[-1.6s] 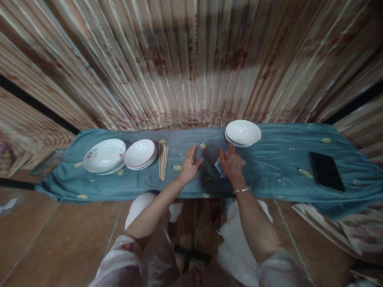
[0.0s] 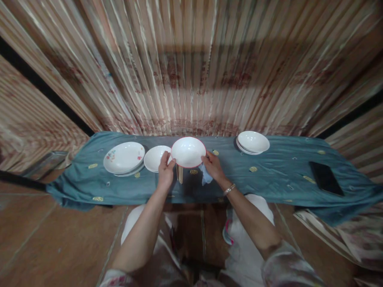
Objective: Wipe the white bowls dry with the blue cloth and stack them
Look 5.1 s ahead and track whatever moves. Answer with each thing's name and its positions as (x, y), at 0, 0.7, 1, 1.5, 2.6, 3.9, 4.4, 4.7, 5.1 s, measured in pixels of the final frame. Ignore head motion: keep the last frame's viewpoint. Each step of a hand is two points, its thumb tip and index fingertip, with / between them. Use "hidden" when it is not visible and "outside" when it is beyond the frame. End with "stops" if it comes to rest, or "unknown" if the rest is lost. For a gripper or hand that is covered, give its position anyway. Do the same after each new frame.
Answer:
red-rimmed white bowl: (189, 152) (208, 160) (207, 160) (207, 160) (214, 161) stops
small blue cloth: (206, 175) (228, 180) (233, 159) (214, 160) (204, 159) (207, 165) (214, 160) (214, 165) (210, 170)
left hand: (176, 158)/(169, 150) (202, 168)/(193, 158) (201, 168)/(194, 161) (206, 170)/(201, 165) (205, 165)/(200, 157) (207, 164)/(202, 156) stops
right hand: (201, 157)/(198, 157) (223, 161)/(222, 167) (242, 154)/(238, 150) (216, 162)/(212, 157) (205, 164)/(200, 155) (209, 168)/(201, 162) (214, 166)/(207, 158) (216, 169)/(209, 163) (211, 173)/(205, 168)

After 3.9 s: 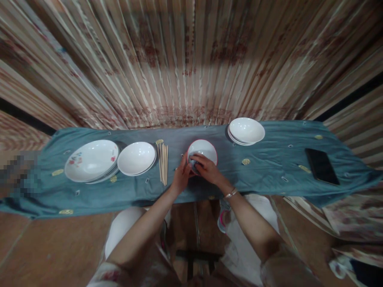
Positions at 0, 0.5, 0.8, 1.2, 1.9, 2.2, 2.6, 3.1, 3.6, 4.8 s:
small blue cloth: (194, 162) (203, 155) (203, 161) (197, 167) (197, 149) (204, 149) (211, 156) (211, 160) (204, 176) (198, 155)
left hand: (193, 162)/(189, 152) (193, 163)/(189, 153) (194, 162)/(189, 152) (194, 162)/(189, 152) (196, 165)/(190, 152) (197, 166)/(191, 153) (197, 165)/(190, 154) (196, 165)/(189, 153) (194, 164)/(189, 154) (203, 174)/(194, 154)
right hand: (196, 165)/(188, 159) (203, 162)/(195, 153) (205, 165)/(197, 159) (199, 170)/(192, 166) (198, 152)/(196, 142) (207, 148)/(206, 141) (213, 154)/(214, 152) (217, 162)/(213, 153) (204, 176)/(199, 169) (199, 149)/(201, 141)

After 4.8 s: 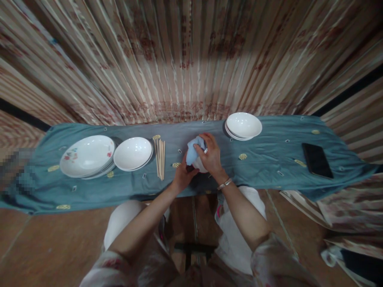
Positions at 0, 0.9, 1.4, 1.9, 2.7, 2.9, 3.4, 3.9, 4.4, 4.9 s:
small blue cloth: (194, 150) (208, 149) (210, 158) (199, 164) (198, 154) (202, 155) (201, 163) (196, 156) (199, 148) (202, 147)
right hand: (195, 144)/(197, 136) (217, 145)/(214, 138) (217, 157)/(212, 152) (201, 167)/(197, 157) (203, 151)/(198, 148) (208, 151)/(203, 148) (203, 164)/(200, 160) (195, 156)/(194, 147) (200, 142)/(200, 141) (209, 143)/(207, 139)

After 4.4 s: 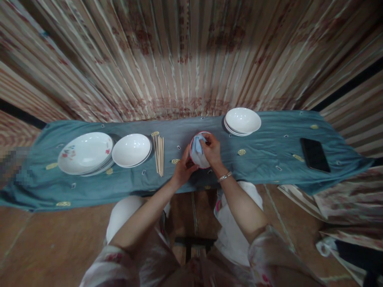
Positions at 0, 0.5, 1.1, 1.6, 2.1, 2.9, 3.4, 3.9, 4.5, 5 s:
red-rimmed white bowl: (203, 150) (203, 150) (204, 150) (203, 149) (203, 150) (202, 152) (198, 153) (196, 154) (194, 153) (199, 154)
small blue cloth: (197, 144) (201, 143) (204, 153) (196, 155) (194, 138) (209, 145) (205, 144) (203, 143) (197, 148) (202, 155)
left hand: (200, 166)/(190, 145) (201, 167)/(190, 145) (201, 167)/(190, 145) (201, 166)/(190, 145) (199, 167)/(190, 146) (199, 168)/(189, 146) (188, 160)/(187, 154) (185, 161)/(185, 154) (186, 161)/(185, 154) (188, 162)/(186, 155)
right hand: (199, 138)/(199, 137) (207, 139)/(205, 135) (208, 150)/(204, 146) (195, 155)/(192, 149) (196, 143)/(190, 136) (213, 142)/(212, 137) (210, 142)/(207, 135) (208, 142)/(206, 134) (202, 149)/(196, 141) (206, 157)/(201, 152)

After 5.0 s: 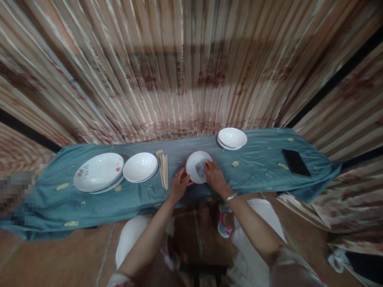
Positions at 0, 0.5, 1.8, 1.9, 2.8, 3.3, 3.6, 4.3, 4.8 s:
small blue cloth: (202, 168) (187, 169) (197, 169) (196, 170) (199, 166) (194, 172) (190, 169) (200, 174) (207, 162)
right hand: (205, 170)/(201, 166) (190, 174)/(185, 170) (200, 173)/(195, 169) (199, 175)/(192, 171) (201, 170)/(197, 164) (196, 176)/(191, 171) (191, 176)/(186, 167) (201, 182)/(197, 176) (211, 167)/(208, 159)

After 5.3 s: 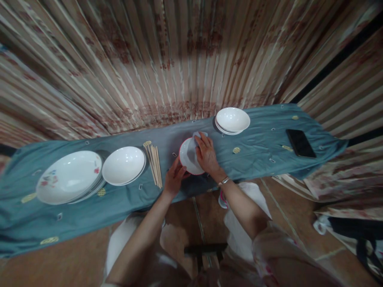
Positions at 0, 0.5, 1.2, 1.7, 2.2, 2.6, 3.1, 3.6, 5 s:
small blue cloth: (195, 143) (180, 149) (191, 168) (197, 158) (188, 156) (190, 165) (198, 157) (191, 152) (198, 166)
right hand: (197, 148)/(193, 136) (182, 159)/(175, 150) (187, 160)/(186, 171) (193, 158)/(194, 165) (188, 158)/(183, 156) (188, 160)/(188, 170) (198, 157)/(197, 162) (193, 153)/(190, 144) (191, 169)/(191, 167)

